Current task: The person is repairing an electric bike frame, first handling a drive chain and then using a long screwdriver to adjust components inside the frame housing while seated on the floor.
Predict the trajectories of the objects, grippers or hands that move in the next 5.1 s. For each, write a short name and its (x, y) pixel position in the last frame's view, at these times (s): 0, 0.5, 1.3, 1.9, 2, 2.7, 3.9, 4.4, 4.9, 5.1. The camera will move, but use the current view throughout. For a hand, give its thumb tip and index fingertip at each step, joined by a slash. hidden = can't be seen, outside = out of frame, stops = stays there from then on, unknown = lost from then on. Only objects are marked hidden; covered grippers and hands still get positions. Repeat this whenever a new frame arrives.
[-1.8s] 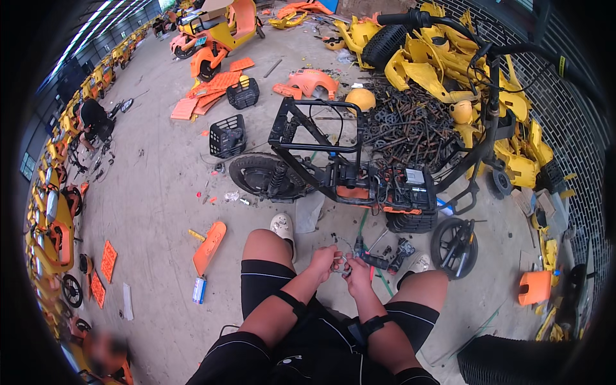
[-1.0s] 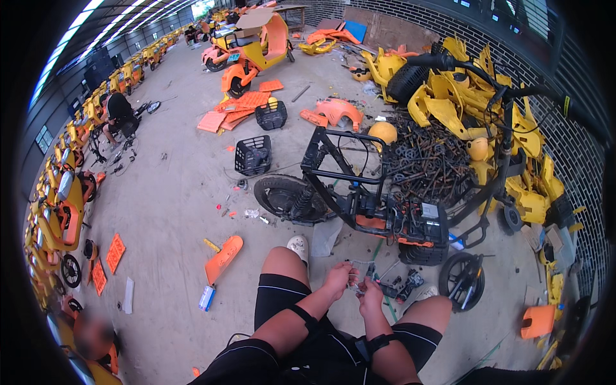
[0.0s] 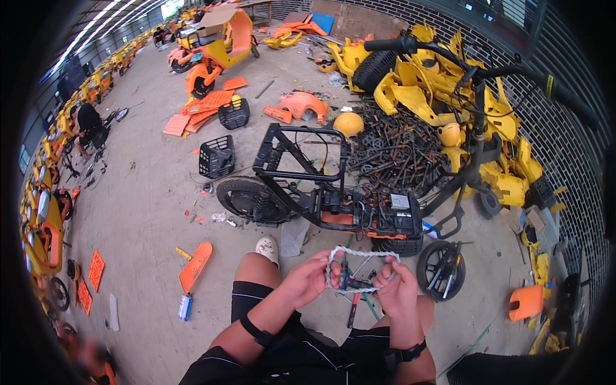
silver drive chain: (364, 256) (353, 251) (356, 234) (365, 225) (366, 223) (365, 225) (354, 243) (352, 249) stops
left hand: (324, 258)/(342, 255) (332, 241)/(338, 242) (347, 233)/(345, 236) (360, 235)/(355, 232) (360, 233)/(356, 231) (358, 235)/(355, 233) (351, 262)/(349, 257) (357, 260)/(353, 256) (351, 251)/(351, 255) (353, 250)/(355, 258)
right hand: (396, 265)/(389, 260) (377, 245)/(370, 246) (361, 231)/(358, 232) (362, 229)/(360, 231) (363, 228)/(361, 230) (360, 233)/(359, 233) (349, 256)/(353, 244) (355, 246)/(351, 246) stops

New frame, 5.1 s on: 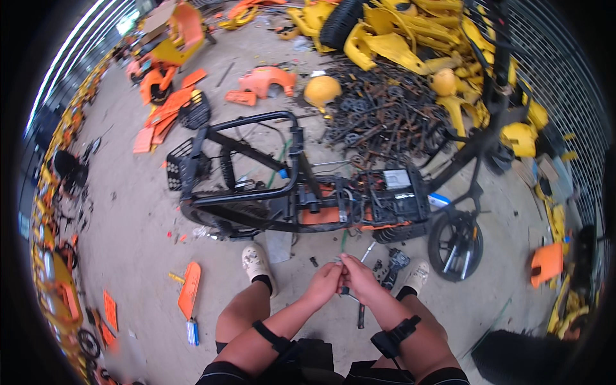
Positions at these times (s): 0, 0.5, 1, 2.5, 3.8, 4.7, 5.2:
silver drive chain: (340, 264) (346, 272) (351, 262) hidden (343, 220) (328, 228) (329, 235)
chrome socket: hidden hidden hidden hidden (380, 221) (353, 235) (342, 238)
left hand: (340, 264)/(345, 273) (350, 279)/(349, 279) (355, 267)/(357, 272) (341, 222)/(344, 224) (340, 230)/(339, 228) (327, 231)/(331, 231) (317, 223)/(334, 220)
right hand: (345, 258)/(337, 260) (347, 252)/(344, 242) (355, 242)/(356, 237) (397, 199)/(403, 194) (393, 213)/(394, 215) (371, 226)/(360, 232) (356, 240)/(354, 238)

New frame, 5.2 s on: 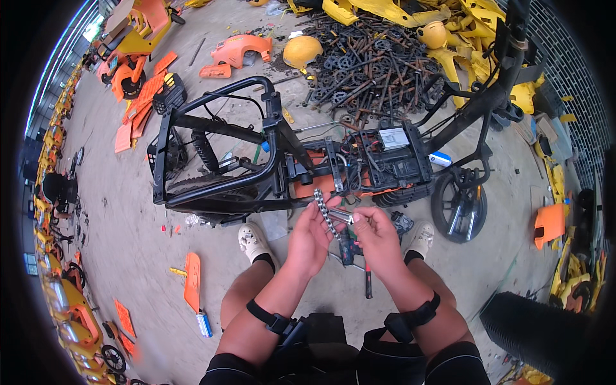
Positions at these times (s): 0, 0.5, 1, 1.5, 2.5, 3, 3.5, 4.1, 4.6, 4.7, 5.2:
silver drive chain: (325, 214) (327, 207) (327, 219) (340, 220) (345, 222) (355, 201) (348, 229) (351, 244) (355, 253) (351, 178) (384, 215)
chrome socket: (341, 216) (350, 216) (355, 218) (349, 218) (345, 222) (348, 216) (341, 217) (337, 210) (342, 215) (343, 215) (360, 215)
left hand: (310, 202)/(329, 196) (333, 215)/(334, 204) (328, 223)/(326, 221) (335, 227)/(341, 209) (336, 213)/(335, 214) (339, 217)/(336, 213) (333, 215)/(332, 215) (326, 210)/(325, 205) (331, 213)/(331, 212) (333, 214)/(333, 212) (340, 220)/(338, 215)
right hand: (357, 217)/(354, 213) (363, 212)/(360, 210) (371, 210)/(365, 213) (363, 210)/(356, 217) (357, 210)/(355, 230) (359, 215)/(357, 217) (354, 214)/(353, 220) (352, 205)/(351, 207) (357, 208)/(356, 210) (361, 207)/(360, 209) (370, 211)/(368, 212)

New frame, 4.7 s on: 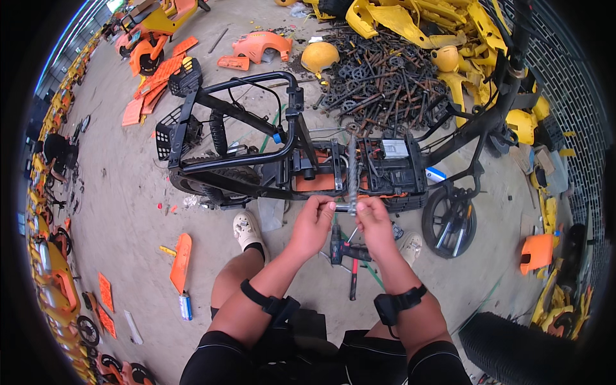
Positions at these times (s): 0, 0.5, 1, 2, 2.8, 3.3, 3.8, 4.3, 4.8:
silver drive chain: (353, 175) (379, 212) (360, 234) (357, 189) (351, 208) (380, 195) (372, 183) (363, 185) (362, 167)
chrome socket: (342, 208) (357, 209) (356, 202) (357, 189) (346, 211) hidden hidden hidden hidden
left hand: (333, 205)/(333, 205) (339, 211)/(337, 207) (349, 206)/(343, 198) (346, 191)/(340, 188) (350, 215)/(343, 206) (348, 234)/(342, 225) (364, 234)/(367, 226) (354, 201)/(348, 175) (354, 199)/(353, 195)
right hand: (359, 203)/(358, 205) (367, 207)/(365, 208) (376, 198)/(371, 197) (370, 179)/(364, 180) (354, 205)/(355, 197) (386, 195)/(382, 189) (383, 184)/(378, 178) (370, 184)/(365, 178) (372, 151)/(368, 148)

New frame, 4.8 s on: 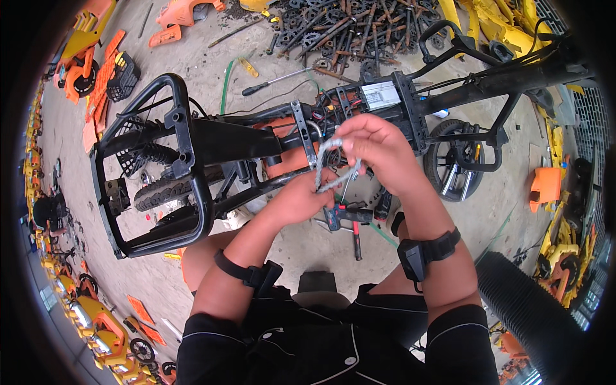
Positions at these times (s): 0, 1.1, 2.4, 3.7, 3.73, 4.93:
silver drive chain: (335, 166) hidden hidden (370, 184) (362, 162) hidden
chrome socket: hidden (283, 232) (304, 208) hidden hidden hidden
left hand: (335, 195)/(333, 185) (284, 238)/(276, 236) (303, 216)/(294, 214) (307, 226)/(303, 219) (306, 227)/(303, 221) (305, 238)/(308, 232)
right hand: (347, 139)/(341, 130) (349, 197)/(352, 195) (352, 204)/(350, 205) (446, 220)/(428, 190) (451, 203)/(432, 162) (288, 79)/(295, 82)

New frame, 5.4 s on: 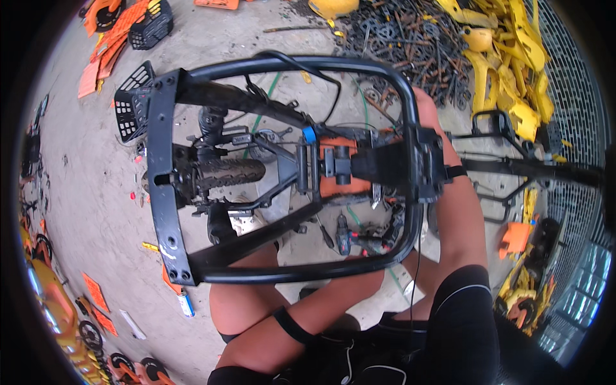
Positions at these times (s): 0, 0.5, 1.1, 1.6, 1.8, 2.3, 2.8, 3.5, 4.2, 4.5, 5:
silver drive chain: hidden hidden (353, 289) (351, 294) (357, 295) (377, 299) (402, 302) (329, 291) (329, 300) (321, 299) (330, 299)
long black-handled screwdriver: (322, 231) (322, 231) (317, 224) (322, 228) (351, 230) hidden outside (403, 312) (393, 314) (399, 314) (389, 319)
silver T-handle wrench: (383, 109) (427, 163) (415, 182) stops
left hand: (376, 266)/(369, 261) (382, 273)/(377, 267) (345, 308)/(343, 305) (356, 309)/(350, 303) (356, 294)/(351, 289) (342, 261)/(335, 252) (389, 315)/(382, 301) (323, 301)/(316, 297) (328, 307)/(321, 297) (327, 306)/(317, 294) (330, 305)/(323, 296)
right hand: (406, 93)/(405, 91) (427, 208)/(435, 198) (326, 242)/(325, 237) (329, 245)/(335, 238) (357, 243)/(363, 234) (537, 374)/(541, 367) outside/(513, 383) (400, 312)/(410, 298) (387, 314)/(394, 298) (390, 312)/(397, 299) (384, 315)/(390, 303)

